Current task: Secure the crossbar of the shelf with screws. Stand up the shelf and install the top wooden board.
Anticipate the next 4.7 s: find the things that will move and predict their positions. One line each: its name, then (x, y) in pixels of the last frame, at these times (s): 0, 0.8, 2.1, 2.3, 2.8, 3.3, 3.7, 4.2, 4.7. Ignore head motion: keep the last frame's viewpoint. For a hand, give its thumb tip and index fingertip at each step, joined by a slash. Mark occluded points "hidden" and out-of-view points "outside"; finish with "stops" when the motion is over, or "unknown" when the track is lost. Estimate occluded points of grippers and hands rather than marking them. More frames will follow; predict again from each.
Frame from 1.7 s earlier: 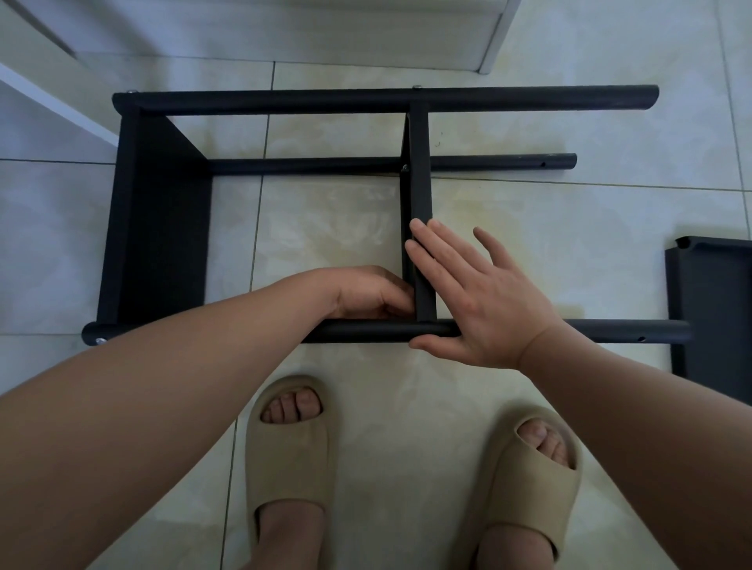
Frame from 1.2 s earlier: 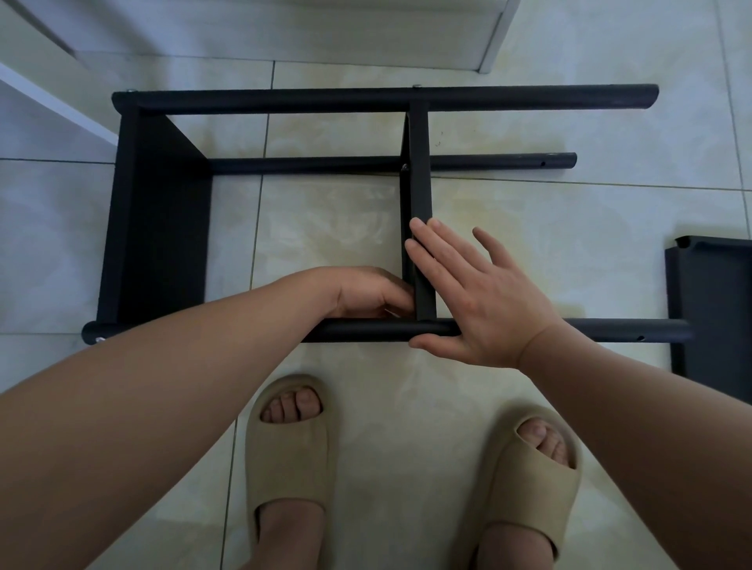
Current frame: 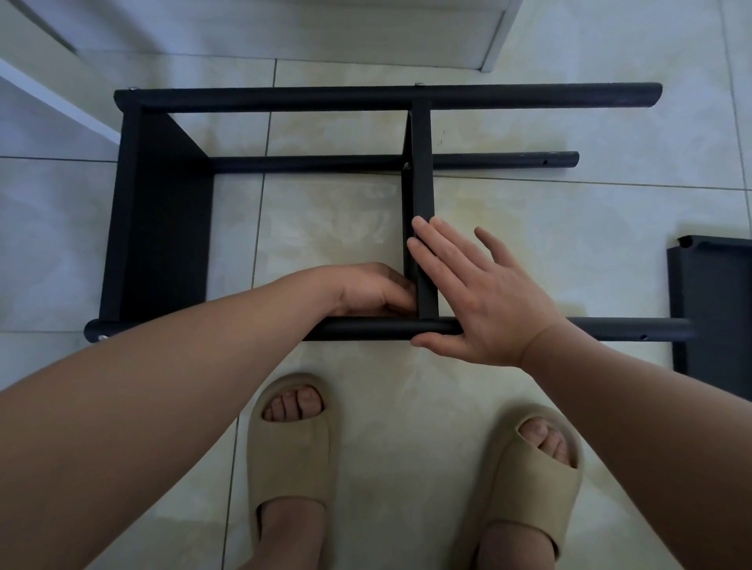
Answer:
black shelf frame with four poles: (419, 205) (420, 205) (419, 204) (419, 204) (419, 204) (425, 220) (428, 238) (418, 211) (449, 133)
left hand: (417, 315)/(424, 320) (413, 315)/(422, 313) (414, 311)/(422, 309) (416, 314)/(425, 317) (411, 316)/(420, 312) (394, 301)/(381, 288) (477, 179)/(476, 121) (450, 95)/(470, 76) outside
right hand: (412, 329)/(421, 237) (411, 331)/(420, 237) (411, 330)/(420, 236) (412, 329)/(421, 237) (412, 331)/(419, 239) (451, 342)/(450, 249) (513, 337)/(513, 265) (508, 340)/(503, 321) (659, 307)/(632, 258)

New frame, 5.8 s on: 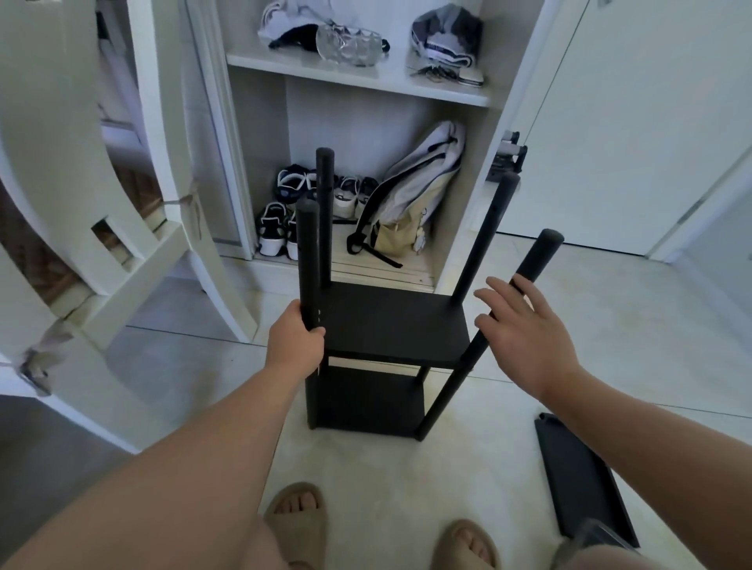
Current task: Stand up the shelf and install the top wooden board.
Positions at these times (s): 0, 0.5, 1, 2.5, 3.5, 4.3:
black shelf frame with four poles: (391, 324) (390, 327) (393, 326) (406, 331) stops
black board with notched corners: (584, 484) (584, 484) (584, 484) (579, 480) (594, 404) outside
left hand: (317, 324)/(316, 309) (314, 311)/(307, 302) (318, 313)/(302, 303) (574, 497)/(551, 489) (571, 403)/(577, 399) outside/(737, 88)
right hand: (511, 333)/(497, 327) (480, 324)/(500, 303) (491, 327)/(498, 314) (613, 502)/(627, 492) (630, 427)/(618, 424) outside

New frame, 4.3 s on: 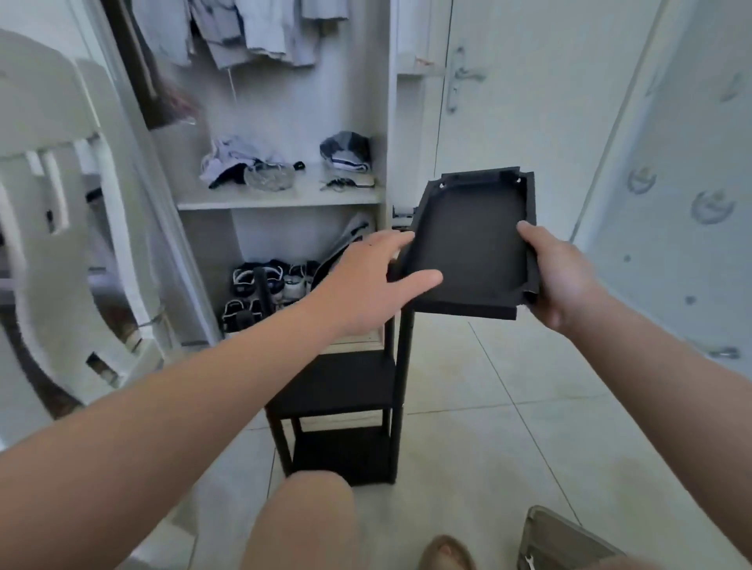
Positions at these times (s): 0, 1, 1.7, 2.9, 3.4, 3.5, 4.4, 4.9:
black board with notched corners: (472, 243) (263, 252) (318, 262) (309, 279) (308, 281) (307, 281) (306, 285) (309, 289)
left hand: (441, 270)/(420, 233) (232, 256)/(234, 253) (308, 296)/(316, 300) (302, 298)/(306, 305) (301, 297)/(305, 304) (301, 297)/(306, 305) (302, 298)/(307, 306) (303, 307)/(305, 316)
right hand: (519, 223)/(504, 234) (349, 266)/(349, 271) (364, 287)/(364, 284) (348, 295)/(345, 301) (348, 293)/(345, 299) (348, 292)/(345, 297) (348, 296)/(346, 300) (349, 305)/(349, 310)

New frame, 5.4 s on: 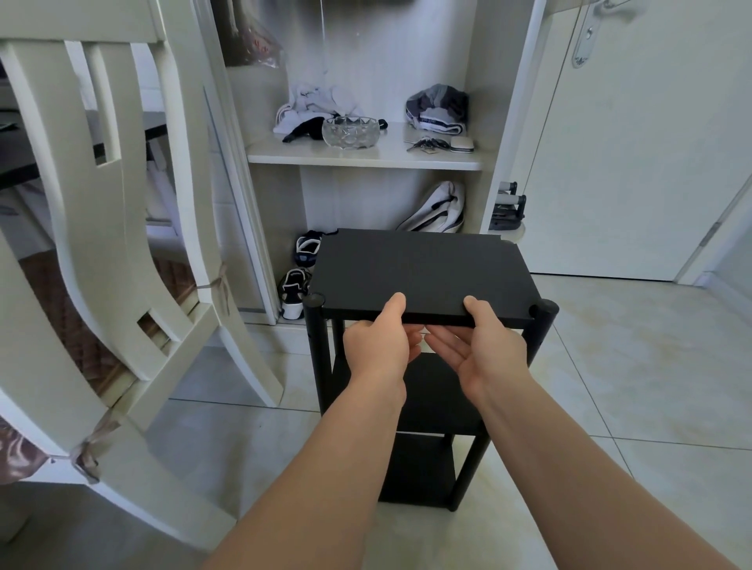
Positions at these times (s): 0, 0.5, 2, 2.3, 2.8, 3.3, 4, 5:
black shelf frame with four poles: (431, 397) (431, 397) (455, 412) (439, 399) (426, 394) (423, 397) (425, 397) (433, 392)
black board with notched corners: (423, 274) (422, 271) (449, 269) (446, 268) (430, 266) (428, 267) (432, 265) (457, 271)
left hand: (399, 297)/(403, 308) (395, 290)/(400, 302) (479, 311)/(470, 325) (435, 302)/(449, 324) (402, 296)/(412, 310) (398, 294)/(409, 305) (400, 290)/(408, 302) (374, 288)/(330, 313)
right hand: (458, 302)/(456, 307) (458, 296)/(455, 305) (531, 296)/(530, 308) (510, 308)/(505, 333) (506, 286)/(498, 307) (505, 289)/(499, 311) (504, 294)/(496, 306) (499, 294)/(486, 306)

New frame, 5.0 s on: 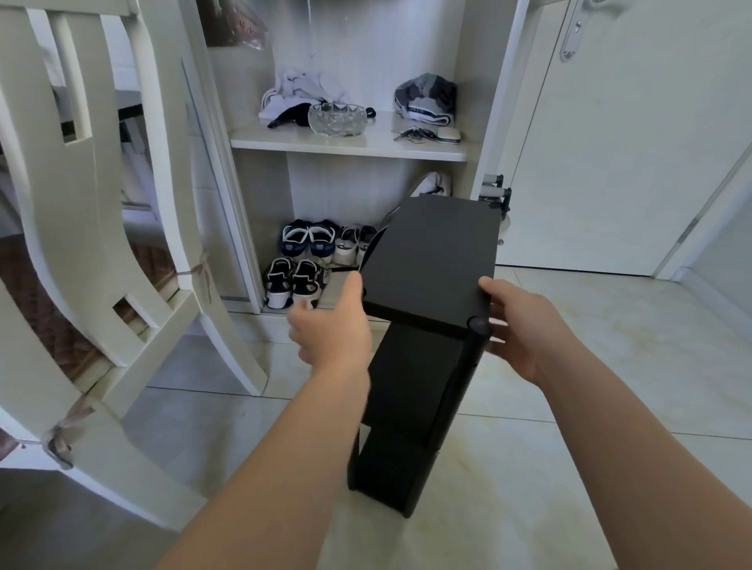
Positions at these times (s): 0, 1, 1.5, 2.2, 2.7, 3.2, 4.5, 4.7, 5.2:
black shelf frame with four poles: (411, 378) (432, 374) (426, 374) (421, 379) (428, 389) (415, 393) stops
black board with notched corners: (435, 259) (461, 255) (448, 255) (442, 258) (426, 256) (412, 257) (426, 254) (426, 253) (421, 259)
left hand: (352, 275)/(309, 299) (368, 271)/(381, 291) (362, 266)/(370, 265) (347, 257)/(333, 263) (413, 260)/(367, 272) (427, 271)/(416, 281) (423, 289)/(435, 307) (427, 292)/(438, 303) (426, 295)/(431, 308)
right hand: (476, 282)/(464, 293) (460, 276)/(455, 303) (546, 258)/(539, 275) (528, 277)/(531, 282) (501, 287)/(496, 292) (499, 279)/(506, 304) (485, 275)/(449, 303) (485, 279)/(454, 302) (493, 284)/(476, 322)

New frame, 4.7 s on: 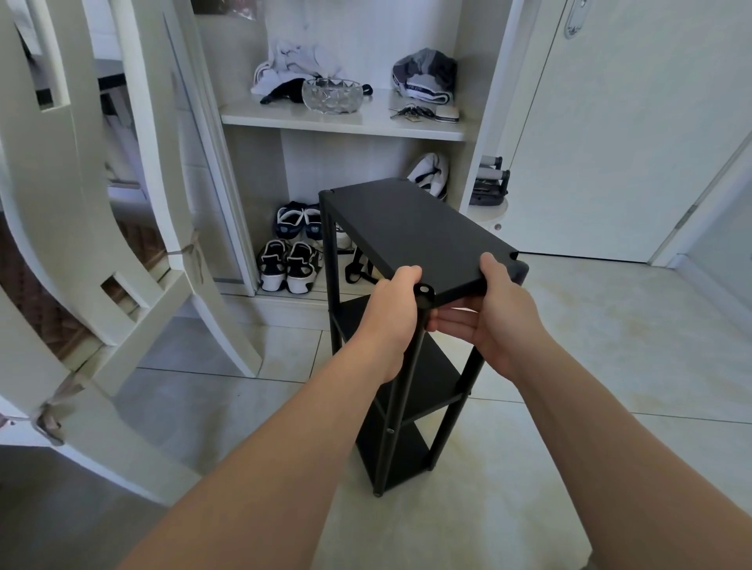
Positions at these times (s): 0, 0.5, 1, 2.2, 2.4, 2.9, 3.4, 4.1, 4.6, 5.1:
black shelf frame with four poles: (411, 374) (409, 372) (410, 368) (402, 360) (400, 361) (402, 369) (407, 368) (409, 372) stops
black board with notched corners: (418, 232) (413, 238) (413, 242) (415, 246) (415, 247) (427, 262) (431, 264) (431, 277) stops
left hand: (418, 271)/(430, 283) (417, 274)/(423, 289) (414, 286)/(419, 290) (377, 248)/(384, 261) (382, 255)/(387, 265) (312, 206)/(313, 227) (333, 239)/(344, 255) (339, 265)/(346, 273) stops
right hand: (477, 259)/(446, 282) (486, 264)/(468, 302) (475, 280)/(468, 316) (485, 281)/(478, 317) (472, 294)/(468, 308) (527, 282)/(511, 286) (531, 282)/(520, 286) (533, 288)/(533, 294) (532, 290)/(536, 295) (530, 294)/(532, 298)

